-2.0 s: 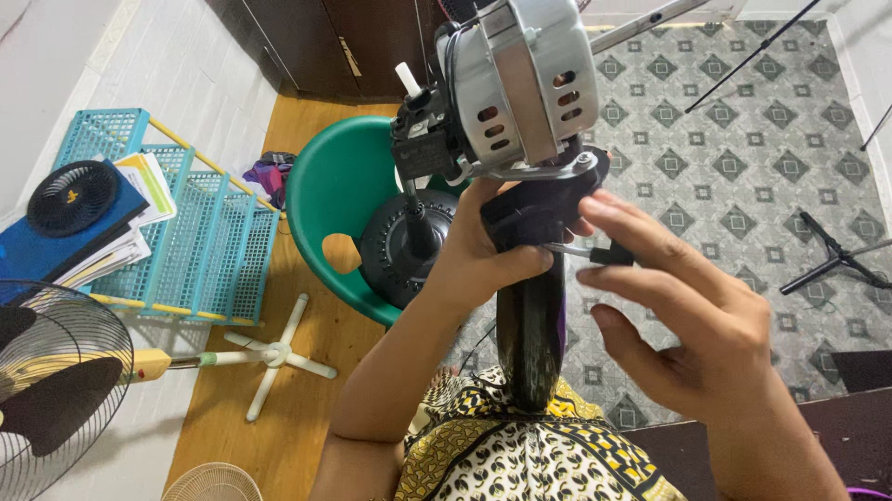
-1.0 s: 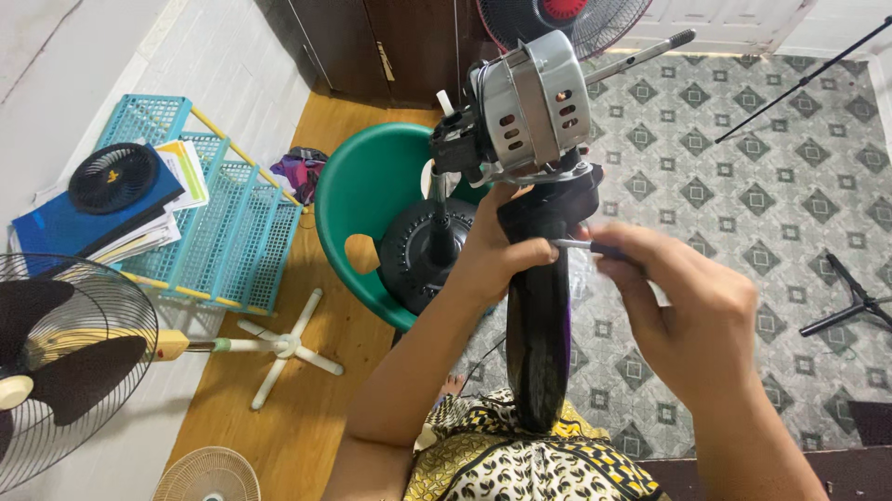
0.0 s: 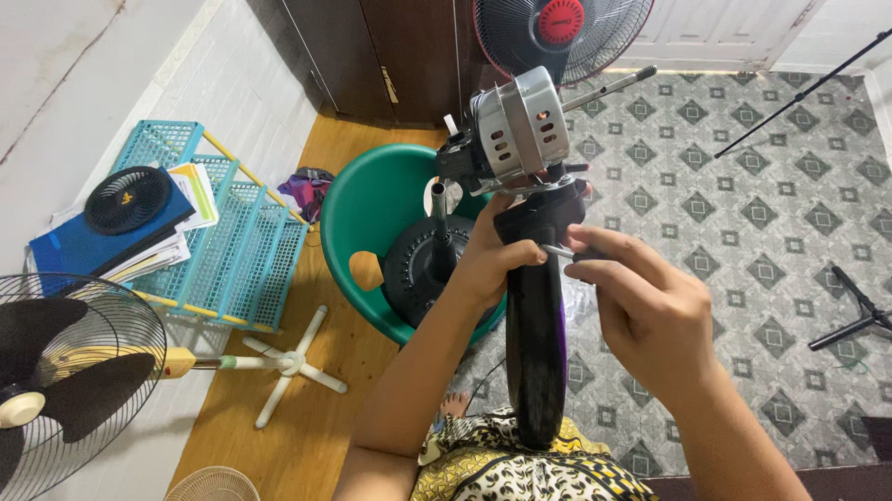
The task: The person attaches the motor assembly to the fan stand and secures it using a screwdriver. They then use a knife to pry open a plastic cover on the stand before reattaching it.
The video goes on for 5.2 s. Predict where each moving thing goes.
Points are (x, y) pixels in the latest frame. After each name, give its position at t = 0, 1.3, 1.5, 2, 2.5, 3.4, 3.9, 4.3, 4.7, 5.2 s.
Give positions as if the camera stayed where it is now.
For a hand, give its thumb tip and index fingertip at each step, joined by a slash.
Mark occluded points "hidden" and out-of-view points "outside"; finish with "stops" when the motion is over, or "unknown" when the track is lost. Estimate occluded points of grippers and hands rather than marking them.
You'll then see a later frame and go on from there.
fan motor assembly with black neck: (530, 202) (693, 216) (710, 228) (690, 248) (703, 258) (698, 249) (668, 246) (642, 243) (634, 248) (640, 250)
bolt with black knob: (574, 255) outside outside outside stops
kitchen knife with black handle: hidden outside outside outside outside (868, 454) outside (861, 485) (827, 466) (835, 451)
left hand: (535, 260)/(547, 181) (659, 292)/(741, 208) (663, 307)/(745, 222) (659, 323)/(731, 238) (674, 335)/(746, 259) (676, 335)/(726, 251) (660, 327)/(700, 251) (636, 329)/(673, 249) (619, 323)/(652, 243) (569, 254)/(680, 234)
right hand: (602, 274)/(576, 266) outside outside outside outside outside outside outside outside/(888, 462) outside/(875, 464)

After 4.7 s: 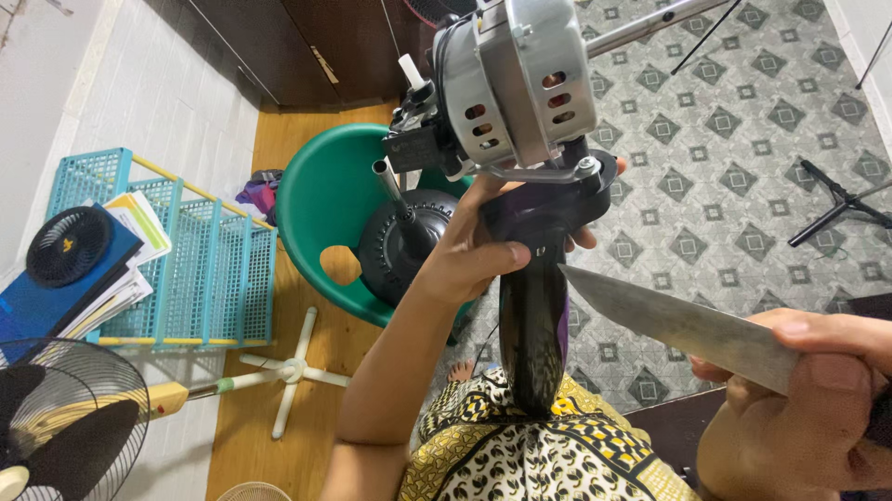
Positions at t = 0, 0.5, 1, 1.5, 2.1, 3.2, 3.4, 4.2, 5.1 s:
fan motor assembly with black neck: (527, 178) (527, 179) (515, 176) (524, 170) (521, 173) (528, 181) (524, 185) (556, 186) (559, 177)
kitchen knife with black handle: (739, 348) (739, 332) (712, 346) (778, 355) (636, 349) (734, 252) (729, 254) (710, 403) (745, 356)
left hand: (525, 258)/(547, 169) (443, 200)/(575, 153) (447, 171)/(569, 145) (489, 186)/(570, 160) (543, 261)/(550, 171) (548, 266)/(527, 193) (545, 278)/(553, 198) (566, 282)/(603, 203) (547, 253)/(580, 192)
right hand: (848, 349)/(795, 330) (838, 337)/(780, 335) (755, 360)/(738, 327) (764, 310)/(736, 284) (676, 423)/(660, 356) (781, 219)/(698, 243) (758, 231)/(686, 247) (739, 401)/(699, 348) (781, 340)/(719, 320)

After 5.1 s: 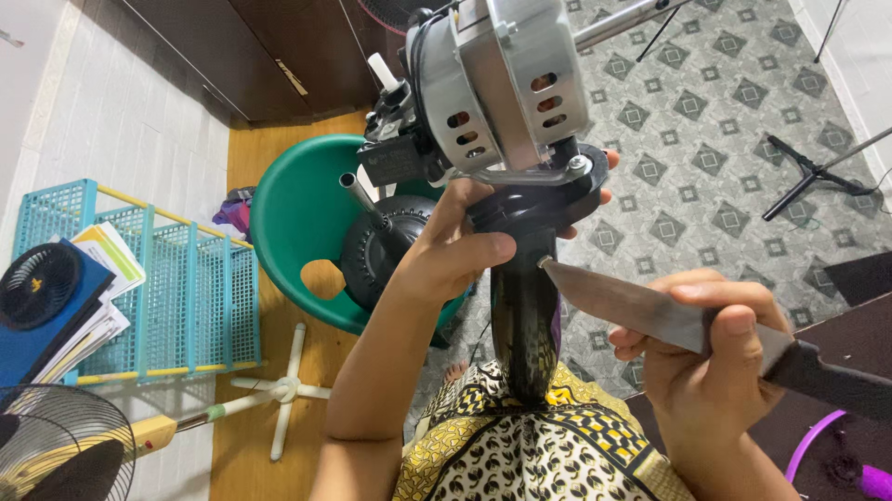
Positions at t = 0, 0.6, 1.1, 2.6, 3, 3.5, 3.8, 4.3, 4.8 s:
fan motor assembly with black neck: (516, 178) (517, 183) (461, 171) (466, 178) (467, 185) (473, 184) (461, 181) (466, 192) (471, 185)
kitchen knife with black handle: (711, 334) (711, 351) (691, 234) (673, 318) (667, 326) (677, 288) (677, 295) (666, 358) (641, 361)
left hand: (512, 254)/(539, 190) (530, 273)/(538, 177) (505, 248)/(520, 160) (362, 198)/(518, 148) (480, 261)/(507, 162) (503, 268)/(492, 187) (500, 256)/(479, 177) (504, 270)/(512, 181) (497, 273)/(519, 205)
right hand: (742, 315)/(685, 301) (732, 320)/(684, 309) (674, 204)/(629, 228) (674, 272)/(640, 277) (675, 279)/(634, 286) (704, 257)/(655, 268) (705, 248)/(657, 262) (706, 340)/(661, 315) (662, 351)/(638, 330)

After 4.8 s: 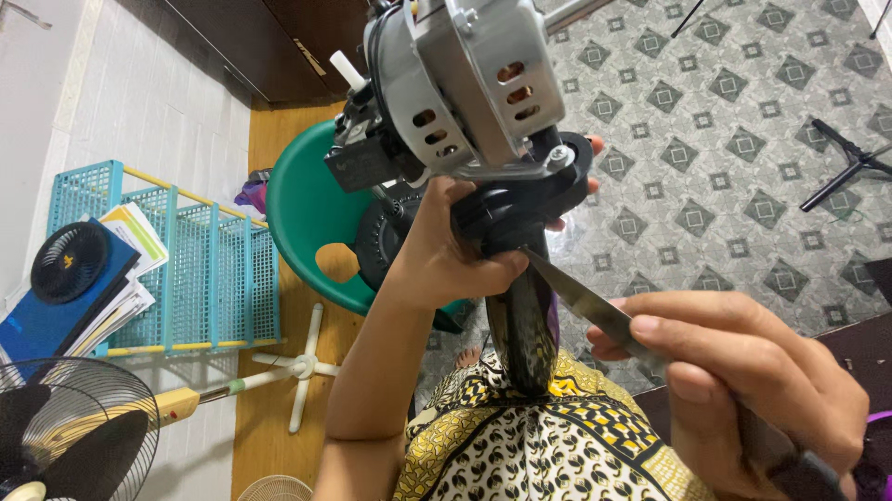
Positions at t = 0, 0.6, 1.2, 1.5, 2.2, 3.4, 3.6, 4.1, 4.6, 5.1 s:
fan motor assembly with black neck: (491, 170) (502, 179) (485, 175) (495, 177) (495, 162) (526, 155) (526, 155) (519, 161) (518, 168) (518, 179)
kitchen knife with black handle: (662, 365) (646, 381) (617, 359) (630, 362) (674, 342) (823, 467) (822, 456) (835, 479) stops
left hand: (514, 263)/(540, 192) (529, 277)/(542, 181) (521, 264)/(512, 167) (524, 265)/(520, 161) (528, 245)/(507, 165) (513, 209)/(589, 152) (528, 223)/(580, 165) (552, 272)/(583, 175) (537, 258)/(552, 72) (507, 238)/(528, 72)
right hand: (687, 356)/(661, 331) (690, 403)/(667, 369) (638, 404)/(627, 360) (651, 411)/(637, 361) (708, 327)/(661, 291) (777, 462)/(821, 475) (773, 453)/(820, 460) (743, 435)/(744, 427) (717, 489)/(716, 476) outside

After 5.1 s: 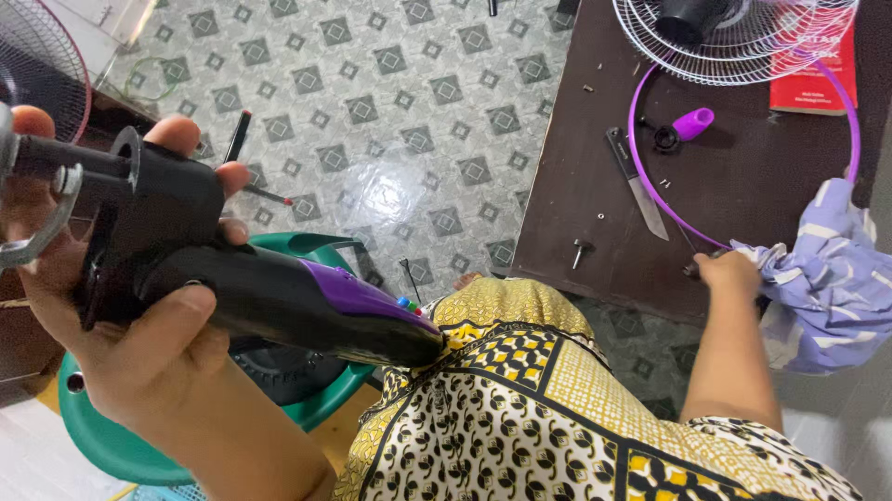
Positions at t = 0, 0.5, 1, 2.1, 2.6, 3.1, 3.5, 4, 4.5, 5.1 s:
fan motor assembly with black neck: (160, 230) (212, 169) (214, 142) (177, 197) (180, 199) (187, 199) (192, 208) (174, 237) (100, 292) (219, 222)
dark screwdriver with socket handle: (695, 260) hidden hidden (440, 225) (463, 229) (439, 263) (460, 236) (431, 267) (413, 272) (394, 152)
left hand: (212, 282)/(40, 144) (323, 242)/(294, 128) (312, 236)/(273, 106) (276, 255)/(185, 126) (275, 269)/(220, 150) (302, 255)/(235, 126) (298, 271)/(236, 135) (294, 286)/(193, 159) (118, 386)/(150, 169) (129, 306)/(242, 183)
right hand: (698, 251)/(724, 257) (689, 238)/(720, 233) (710, 185)/(714, 175) (510, 234)/(479, 227) (536, 257)/(500, 244) (501, 269)/(465, 262) (521, 259)/(504, 261) (497, 286)/(483, 279) (497, 282)/(491, 270) (401, 166)/(371, 127)

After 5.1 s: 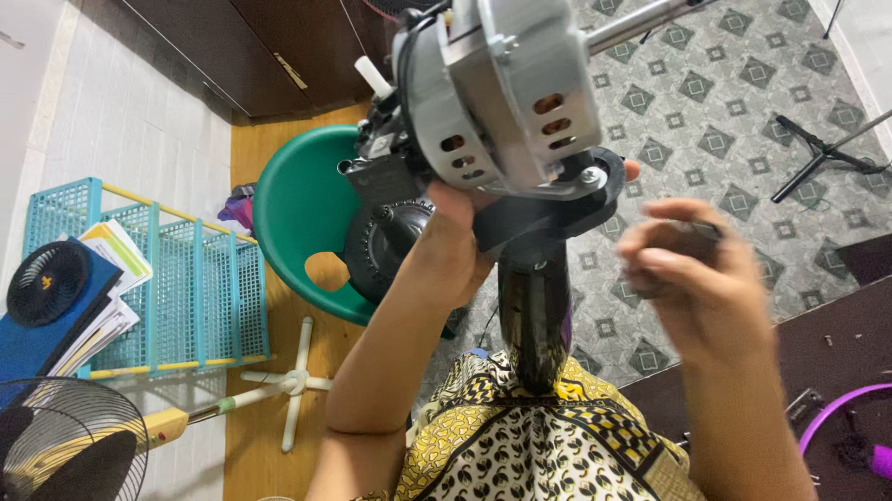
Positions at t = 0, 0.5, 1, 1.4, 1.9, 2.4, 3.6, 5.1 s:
fan motor assembly with black neck: (516, 184) (509, 185) (488, 178) (466, 177) (444, 167) (455, 171) (428, 169) (429, 161)
dark screwdriver with socket handle: (672, 250) (580, 268) (568, 276) (563, 288) (619, 347) (578, 322) (526, 296) (539, 285)
left hand: (433, 190)/(539, 167) (452, 255)/(435, 168) (430, 233)/(461, 136) (362, 194)/(487, 115) (351, 175)/(459, 114) (366, 177)/(415, 130) (350, 170)/(426, 108) (358, 164)/(417, 111)
right hand: (650, 257)/(655, 210) (527, 315)/(521, 229) (512, 305)/(511, 247) (505, 321)/(519, 246) (651, 400)/(636, 368) (626, 395)/(605, 362) (575, 372)/(557, 324) (575, 366)/(562, 317)

